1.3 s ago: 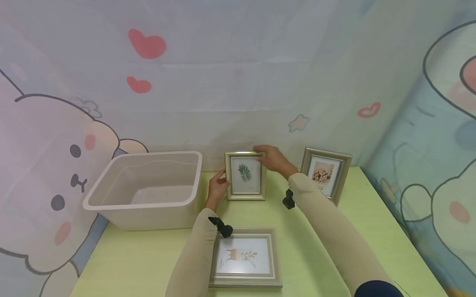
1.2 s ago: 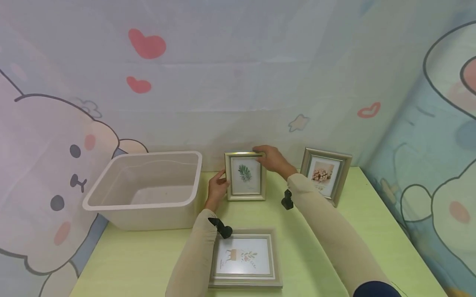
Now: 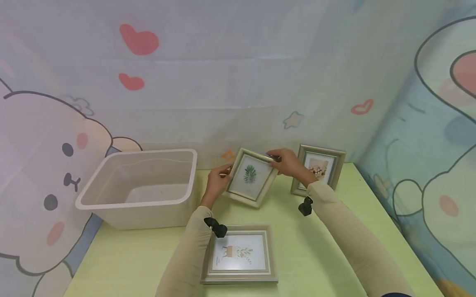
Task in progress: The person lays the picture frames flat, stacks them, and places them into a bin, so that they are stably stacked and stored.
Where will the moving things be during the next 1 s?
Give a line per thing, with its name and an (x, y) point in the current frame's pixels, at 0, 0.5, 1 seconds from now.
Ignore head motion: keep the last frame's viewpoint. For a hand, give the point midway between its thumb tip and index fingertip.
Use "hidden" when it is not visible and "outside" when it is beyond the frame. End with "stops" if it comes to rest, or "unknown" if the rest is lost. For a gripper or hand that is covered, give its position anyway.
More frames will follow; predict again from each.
gold picture frame with green leaf print: (251, 177) (256, 178) (259, 187)
left hand: (230, 168) (237, 165) (244, 168)
right hand: (264, 158) (274, 166) (279, 181)

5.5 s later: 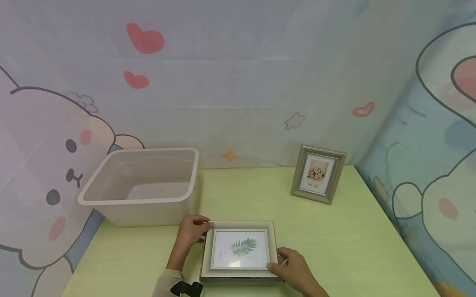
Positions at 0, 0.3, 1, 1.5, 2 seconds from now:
left hand: (213, 219) (213, 219) (211, 211) (208, 211) (228, 191)
right hand: (267, 254) (267, 250) (280, 229) (286, 221) (301, 195)

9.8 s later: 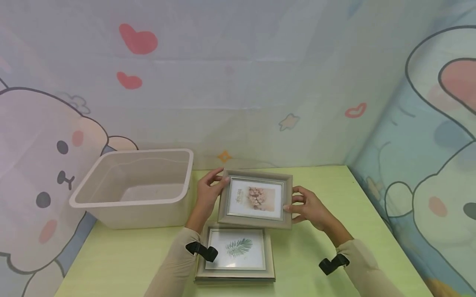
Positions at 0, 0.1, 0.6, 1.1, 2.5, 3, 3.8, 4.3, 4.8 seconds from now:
gray picture frame with pink flower print: (256, 200) (254, 203) (242, 223) (237, 239) (235, 246) stops
left hand: (226, 173) (224, 176) (211, 197) (207, 213) (205, 217) (205, 217) (205, 217) (203, 217) (169, 210)
right hand: (280, 197) (279, 200) (270, 216) (265, 229) (261, 237) (260, 229) (256, 232) stops

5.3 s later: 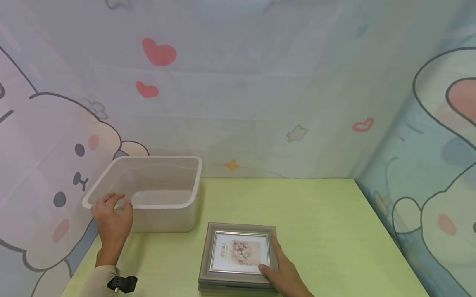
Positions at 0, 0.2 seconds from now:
left hand: (131, 196) (121, 194)

